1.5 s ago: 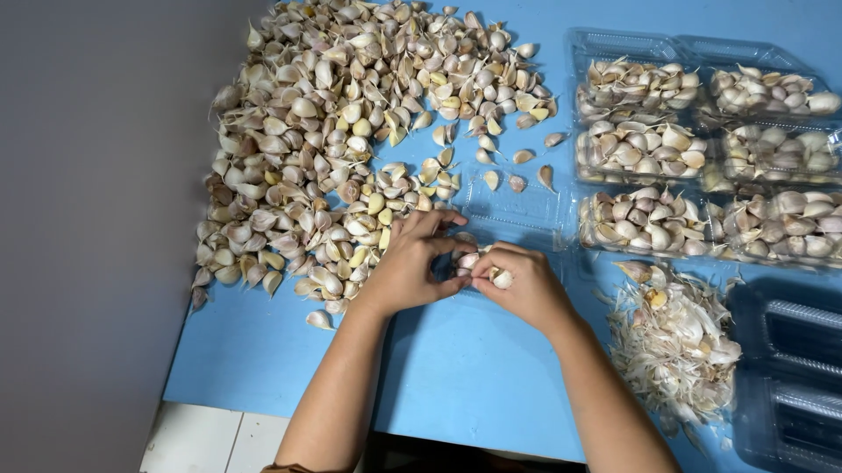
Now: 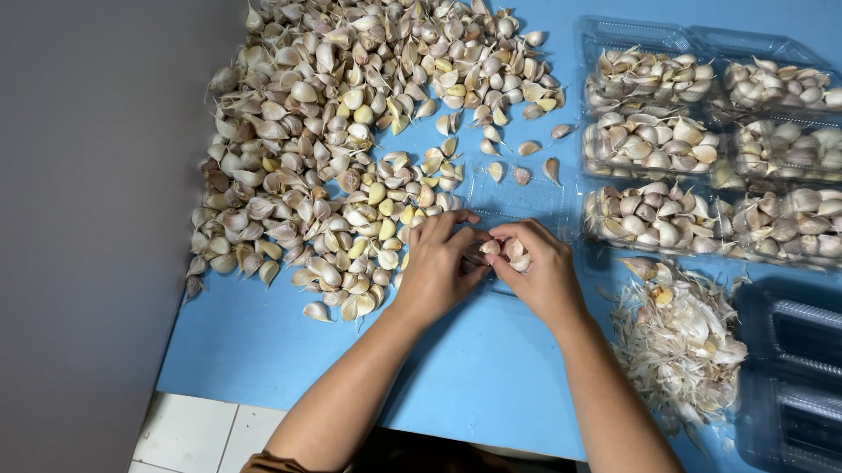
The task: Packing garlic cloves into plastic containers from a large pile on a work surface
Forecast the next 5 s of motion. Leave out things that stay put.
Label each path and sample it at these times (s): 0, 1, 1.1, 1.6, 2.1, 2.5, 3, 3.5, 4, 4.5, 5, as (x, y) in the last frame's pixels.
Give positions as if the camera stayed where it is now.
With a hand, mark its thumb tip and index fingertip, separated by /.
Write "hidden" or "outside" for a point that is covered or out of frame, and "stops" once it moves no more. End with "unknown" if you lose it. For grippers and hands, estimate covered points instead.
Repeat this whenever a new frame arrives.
small cluster of garlic cloves: (487, 255) (485, 260) (485, 260) (488, 265) (498, 269) (499, 266) (478, 256) (481, 265) (485, 264) (485, 266) (480, 256)
pale garlic clove: (520, 260) (530, 237) (532, 237) (531, 254) (538, 256) (540, 252) (521, 259) (519, 243) (502, 238) hidden hidden
left hand: (482, 273)/(485, 241) (483, 272)/(485, 245) (484, 271)/(485, 245) (505, 278)/(505, 249) (516, 295)/(500, 265) (508, 285)/(495, 266) (477, 274)/(475, 248) (486, 281)/(487, 244) (482, 285)/(485, 238) (498, 289)/(490, 249) (488, 274)/(482, 244)
right hand: (496, 257)/(493, 232) (508, 240)/(513, 229) (515, 232)/(517, 227) (534, 220)/(526, 236) (504, 235)/(525, 264) (509, 230)/(528, 263) (490, 253)/(498, 255) (499, 250)/(503, 228) (507, 242)/(496, 219) (505, 250)/(499, 242) (503, 252)/(500, 244)

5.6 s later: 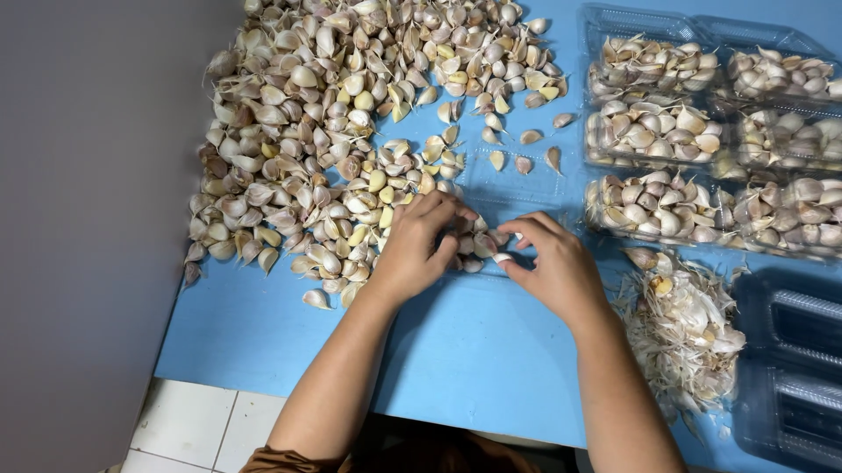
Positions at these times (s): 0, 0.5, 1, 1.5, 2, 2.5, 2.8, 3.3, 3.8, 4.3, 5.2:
pale garlic clove: (518, 236) (525, 234) hidden hidden hidden (520, 225) (519, 231) (518, 241) (496, 243) (502, 242) hidden
left hand: (458, 237)/(470, 223) (468, 259)/(473, 231) (475, 267)/(480, 236) (473, 264)/(477, 226) (474, 260)/(481, 228) (474, 266)/(474, 241) (471, 262)/(471, 241) (458, 232)/(451, 211) (466, 242)/(464, 225) (466, 246)/(466, 224) (311, 184)/(310, 164)
right hand: (510, 263)/(502, 231) (532, 256)/(529, 231) (499, 257)/(490, 242) (494, 246)/(484, 232) (492, 244)/(484, 233) (522, 232)/(513, 220) (505, 250)/(502, 229) (510, 259)/(502, 229) (494, 263)/(485, 233) (507, 253)/(499, 236) (393, 218)/(389, 179)

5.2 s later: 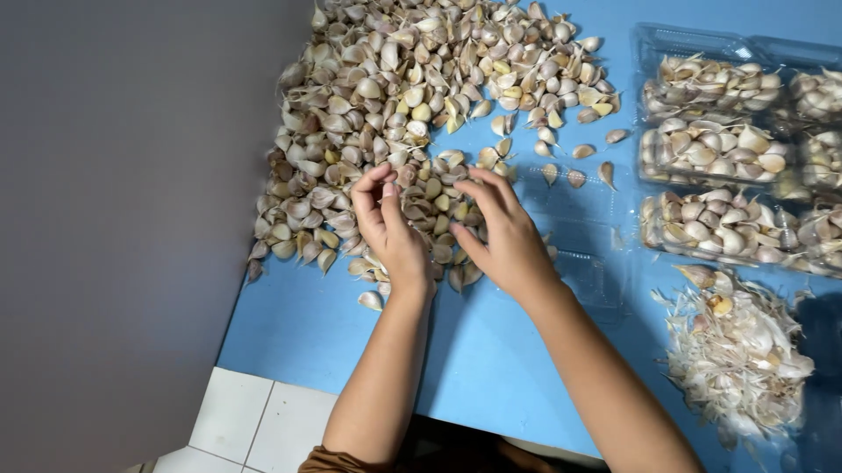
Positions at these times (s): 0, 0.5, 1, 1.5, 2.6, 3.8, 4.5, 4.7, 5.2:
handful of garlic cloves: hidden hidden (390, 142) (397, 140) (392, 147) (456, 201) (475, 217) (472, 217) (462, 216)
left hand: (386, 186)/(386, 167) (332, 200)/(326, 187) (334, 200)/(333, 188) (335, 199)/(336, 188) (337, 199)/(338, 187) (429, 217)/(428, 179) (405, 227)/(438, 182) (413, 227)/(440, 185) (430, 237)/(430, 195)
right hand: (457, 222)/(458, 184) (364, 185)/(357, 107) (375, 182)/(379, 130) (381, 183)/(387, 135) (387, 163)/(386, 145) (430, 219)/(443, 200) (412, 242)/(439, 195) (406, 244)/(434, 189) (427, 240)/(432, 198)

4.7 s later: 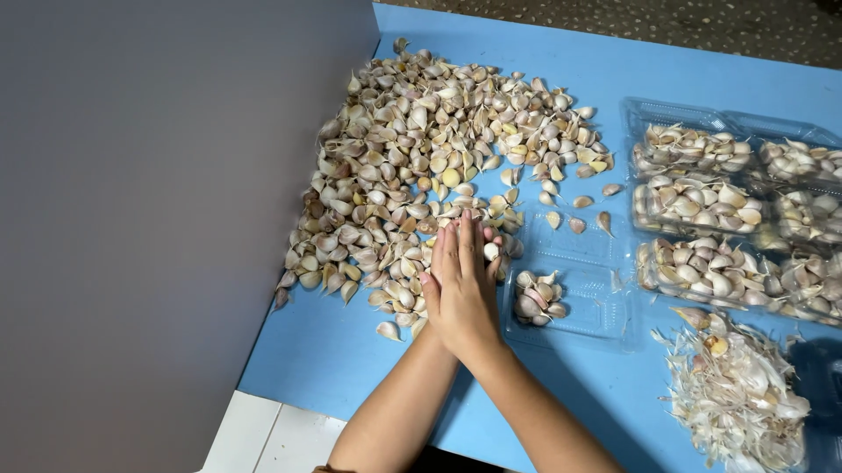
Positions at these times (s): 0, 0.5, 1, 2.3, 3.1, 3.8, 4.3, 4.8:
handful of garlic cloves: (482, 251) (473, 249) (463, 243) (466, 253) (487, 268) (496, 273) stops
tan garlic clove: hidden hidden hidden hidden (576, 266) (565, 280) (587, 287) (569, 287)
left hand: (429, 258)/(454, 222) (444, 267)/(445, 230) (448, 228)/(463, 214) (456, 230)/(476, 225) (475, 238)/(493, 232) (487, 243)/(506, 239) stops
right hand: (423, 273)/(448, 225) (442, 269)/(447, 232) (464, 250)/(451, 232) (483, 250)/(461, 259) (585, 270)/(582, 243) (573, 282)/(569, 263) (596, 301)/(586, 277) (576, 300)/(574, 280)

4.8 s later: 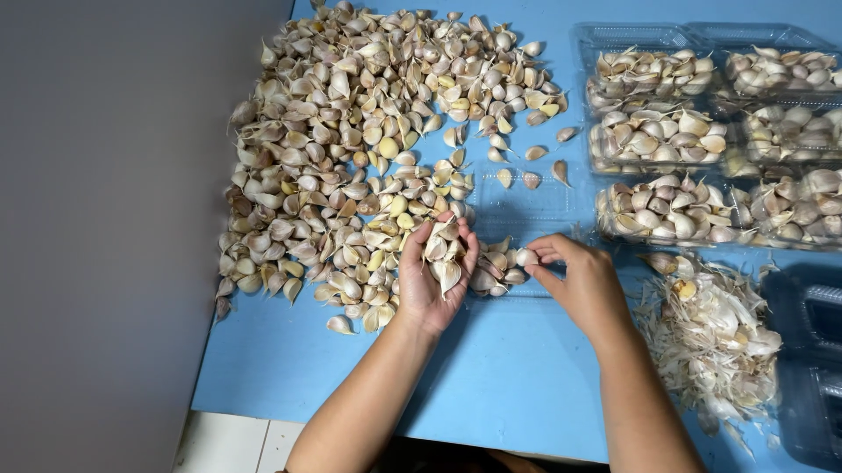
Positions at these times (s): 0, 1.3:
right hand: (536, 270)/(530, 249) (454, 292)/(458, 247)

